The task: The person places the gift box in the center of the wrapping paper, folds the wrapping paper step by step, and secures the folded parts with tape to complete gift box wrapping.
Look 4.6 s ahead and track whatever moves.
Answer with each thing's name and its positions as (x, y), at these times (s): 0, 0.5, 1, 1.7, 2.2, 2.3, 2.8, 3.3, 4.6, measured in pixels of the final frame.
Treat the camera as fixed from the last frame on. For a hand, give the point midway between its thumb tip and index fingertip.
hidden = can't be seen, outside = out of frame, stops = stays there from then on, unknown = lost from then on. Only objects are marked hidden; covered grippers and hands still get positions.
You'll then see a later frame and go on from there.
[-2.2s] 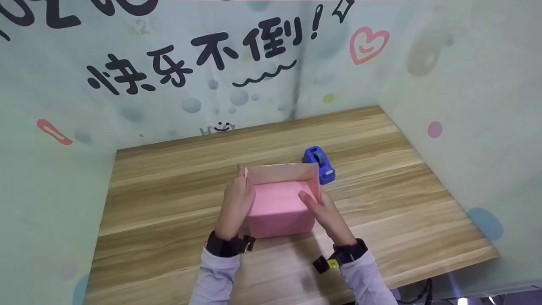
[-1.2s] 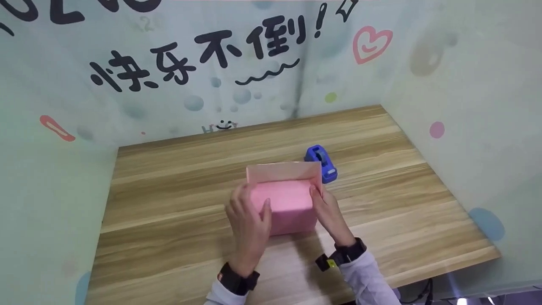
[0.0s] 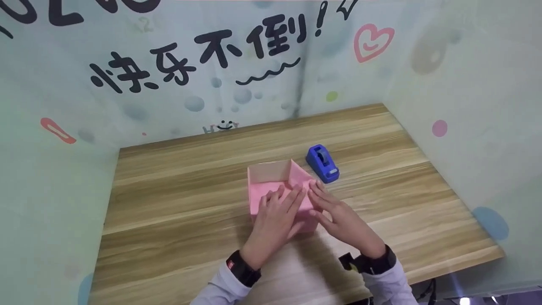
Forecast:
right hand: (309, 194) (318, 200) (308, 179) (310, 174) (308, 177) (309, 177) (306, 182) (304, 176) (302, 173)

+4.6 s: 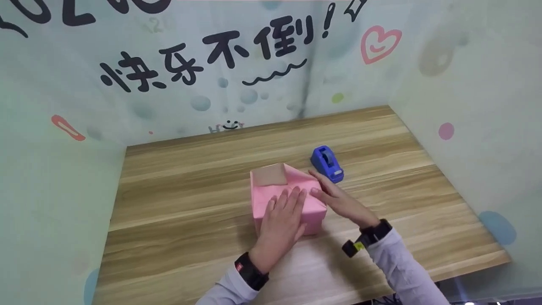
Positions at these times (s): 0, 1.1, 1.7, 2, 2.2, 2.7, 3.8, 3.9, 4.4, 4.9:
left hand: (303, 203) (258, 197) (262, 197) (264, 197) (265, 196) (267, 183) (274, 186) (276, 186) (287, 174) (288, 155)
right hand: (307, 174) (303, 195) stops

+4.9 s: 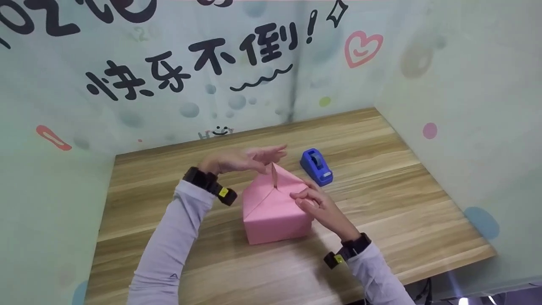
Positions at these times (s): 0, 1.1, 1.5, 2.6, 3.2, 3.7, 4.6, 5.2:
left hand: (275, 158) (254, 188) (253, 188) (262, 210) (263, 212) stops
right hand: (294, 195) (293, 184) (293, 185) (291, 204) (292, 206) (301, 196) (321, 167) (330, 162)

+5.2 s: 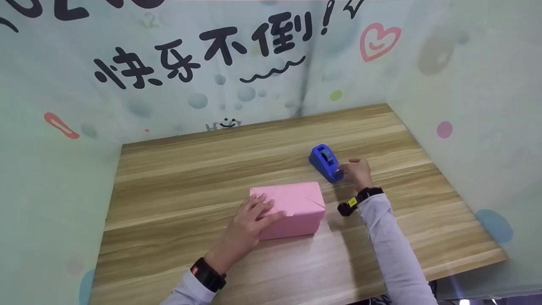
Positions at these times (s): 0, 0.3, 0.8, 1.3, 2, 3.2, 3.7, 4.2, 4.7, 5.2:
gift box wrapped in pink paper: (287, 210) (287, 210) (287, 210) (287, 208) (287, 205) (287, 204) (285, 207) (283, 194) (277, 197) (274, 200)
piece of clear tape: (337, 169) (337, 172) (339, 179) (336, 182) (294, 209) (289, 203) (291, 205) hidden hidden hidden
left hand: (273, 210) (274, 210) (274, 211) (276, 205) (277, 208) (274, 203) (270, 200) (236, 205) (251, 202) (246, 199)
right hand: (340, 159) (343, 164) (346, 171) (341, 178) (302, 206) (290, 201) (292, 192) (288, 175) (304, 186) (296, 191)

